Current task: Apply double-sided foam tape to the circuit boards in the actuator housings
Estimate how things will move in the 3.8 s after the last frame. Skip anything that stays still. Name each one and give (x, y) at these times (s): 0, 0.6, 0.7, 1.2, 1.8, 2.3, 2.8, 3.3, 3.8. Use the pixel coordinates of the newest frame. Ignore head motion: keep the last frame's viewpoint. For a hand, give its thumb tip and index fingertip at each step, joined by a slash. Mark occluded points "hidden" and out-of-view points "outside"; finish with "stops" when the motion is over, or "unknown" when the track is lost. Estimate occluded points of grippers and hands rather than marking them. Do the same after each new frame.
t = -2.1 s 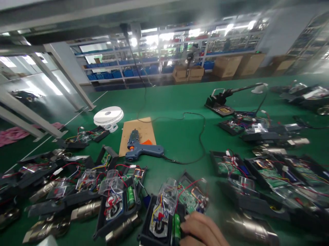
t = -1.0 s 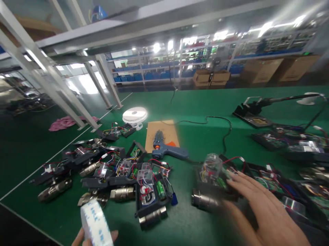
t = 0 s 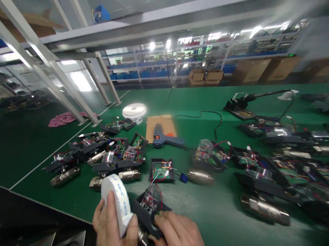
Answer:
white foam tape roll: (116, 202) (117, 198) (117, 197) (116, 186) (115, 193) (149, 178) (152, 177) (149, 178) (148, 178)
actuator housing with metal valve: (149, 208) (145, 193) stops
black cover with circuit board: (162, 171) (162, 171) (162, 170) (169, 181) (169, 179) (172, 176) stops
left hand: (130, 211)/(110, 195) (132, 207)/(111, 197) (132, 206)/(112, 196) (133, 194)/(114, 185) (133, 203)/(115, 183) (159, 192)/(162, 165) (172, 194)/(163, 164) (158, 193)/(163, 164) (158, 193)/(159, 165)
right hand: (157, 233)/(155, 220) (176, 193)/(169, 186) (177, 184)/(170, 175) (185, 199)/(175, 199) (164, 219)/(159, 218) (177, 191)/(172, 187) stops

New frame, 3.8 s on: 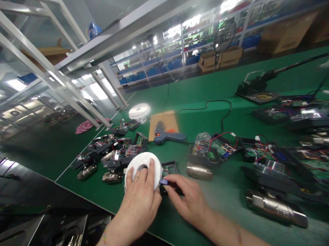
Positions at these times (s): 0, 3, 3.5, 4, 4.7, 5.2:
white foam tape roll: (143, 173) (106, 178) (144, 173) (147, 175) (100, 186) (88, 187)
actuator housing with metal valve: (143, 186) (143, 186) (143, 186) (170, 160) (167, 162) (167, 162)
actuator housing with metal valve: (131, 154) (131, 154) (131, 154) (131, 154) (121, 168) (110, 183)
black cover with circuit board: (170, 171) (161, 165) (175, 153) (186, 148) stops
left hand: (152, 186)/(154, 161) (127, 184)/(104, 175) (159, 184)/(148, 170) (156, 187)/(140, 172) (115, 188)/(92, 185) (106, 186)/(83, 185)
right hand: (167, 185)/(162, 182) (162, 173)/(158, 172) (180, 156)/(178, 163) (182, 152)/(182, 156) (130, 169)/(129, 169) (128, 193)/(115, 187)

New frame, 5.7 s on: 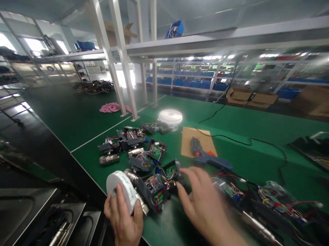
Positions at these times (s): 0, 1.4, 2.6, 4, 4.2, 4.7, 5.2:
white foam tape roll: (121, 191) (126, 190) (125, 194) (158, 173) (156, 174) (159, 174) (160, 175)
actuator housing with metal valve: (153, 191) (153, 191) (152, 197) (130, 175) stops
black cover with circuit board: (171, 174) (174, 174) (172, 189) (174, 182) stops
left hand: (136, 198)/(118, 188) (152, 202)/(134, 182) (142, 207)/(131, 190) (174, 184)/(168, 161) (168, 186)/(166, 163) (167, 188)/(173, 165) (167, 188)/(172, 165)
right hand: (179, 184)/(176, 173) (180, 163)/(169, 159) (166, 178)/(166, 173) (182, 189)/(181, 191) (185, 188)/(181, 189) stops

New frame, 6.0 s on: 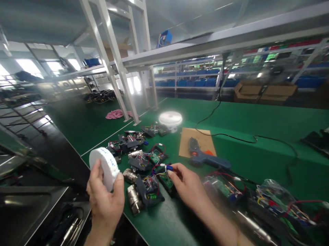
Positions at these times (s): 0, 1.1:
white foam tape roll: (104, 167) (117, 176)
left hand: (121, 176)/(98, 163) (127, 181)/(121, 168)
right hand: (171, 171)/(168, 173) (182, 183)/(179, 187)

